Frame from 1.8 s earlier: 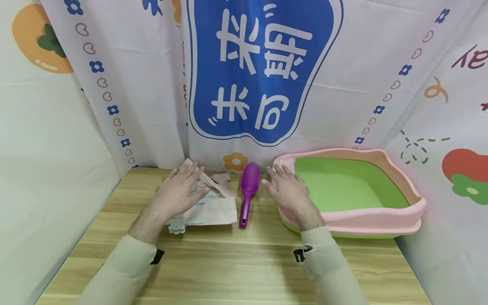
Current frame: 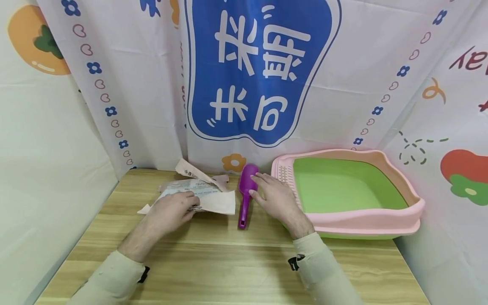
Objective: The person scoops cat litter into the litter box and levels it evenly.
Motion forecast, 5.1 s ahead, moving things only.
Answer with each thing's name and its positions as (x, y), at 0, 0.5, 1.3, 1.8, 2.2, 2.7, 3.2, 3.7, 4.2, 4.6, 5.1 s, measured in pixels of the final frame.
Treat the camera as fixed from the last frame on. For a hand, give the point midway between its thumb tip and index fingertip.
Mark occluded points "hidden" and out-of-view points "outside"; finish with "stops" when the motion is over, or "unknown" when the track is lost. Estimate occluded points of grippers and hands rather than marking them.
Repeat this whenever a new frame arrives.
pale pink cat litter bag: (197, 195) (197, 187) (206, 185) stops
white bag clip: hidden hidden hidden hidden (198, 195) (198, 196) (199, 197) (208, 202) (215, 220) (219, 236) (218, 248)
left hand: (191, 209) (187, 194) (200, 190) (205, 195) (193, 192) (189, 191) (190, 191) (203, 201) (212, 219) (214, 234) (213, 249)
right hand: (244, 184) (232, 187) (225, 198) stops

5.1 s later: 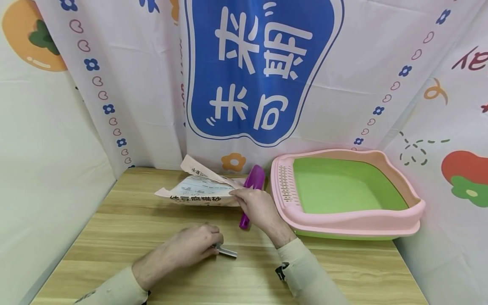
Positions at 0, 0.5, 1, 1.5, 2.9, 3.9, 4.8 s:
left hand: (212, 250) (212, 257) (214, 244) (211, 215) (195, 202) (195, 200) (195, 196)
right hand: (226, 195) (225, 196) (225, 196) (225, 197) (228, 193) (239, 184) (235, 178)

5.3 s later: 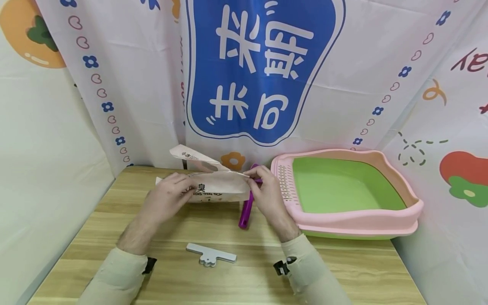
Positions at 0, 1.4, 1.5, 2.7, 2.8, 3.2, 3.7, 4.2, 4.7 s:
right hand: (238, 176) (237, 177) (237, 175) (222, 182) (223, 182) (227, 181) stops

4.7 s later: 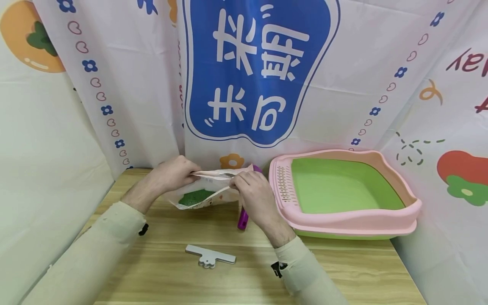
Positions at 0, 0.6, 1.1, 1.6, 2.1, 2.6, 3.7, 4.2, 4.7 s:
pale pink cat litter bag: (207, 189) (207, 185) (205, 186) (205, 188) (205, 193) (205, 197) (196, 196) (199, 196) (201, 191)
left hand: (191, 181) (190, 159) (185, 158) (185, 158) (189, 164) (185, 173) (174, 180) (181, 175) (182, 166)
right hand: (226, 184) (227, 190) (225, 193) (230, 177) (227, 183) (227, 186) (212, 175) (223, 178) (231, 194)

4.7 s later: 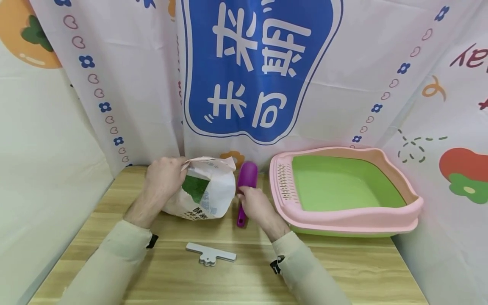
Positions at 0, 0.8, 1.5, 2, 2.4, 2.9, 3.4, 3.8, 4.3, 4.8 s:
purple plastic scoop: (246, 190) (245, 190) (242, 190) (244, 189) (247, 188) (245, 185) (253, 178) (259, 172) (266, 167) (260, 172)
right hand: (231, 192) (234, 209) (231, 208) (231, 211) (233, 203) (240, 193) (247, 181) (256, 175) (269, 169) (270, 172)

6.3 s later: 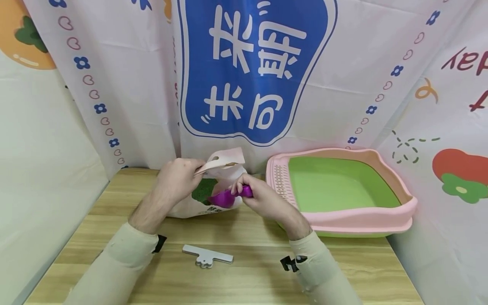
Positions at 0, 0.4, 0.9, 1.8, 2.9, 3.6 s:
left hand: (198, 169) (201, 176) (204, 178) (199, 178) stops
right hand: (234, 194) (223, 195) (217, 187) (219, 197) (221, 193) (223, 188)

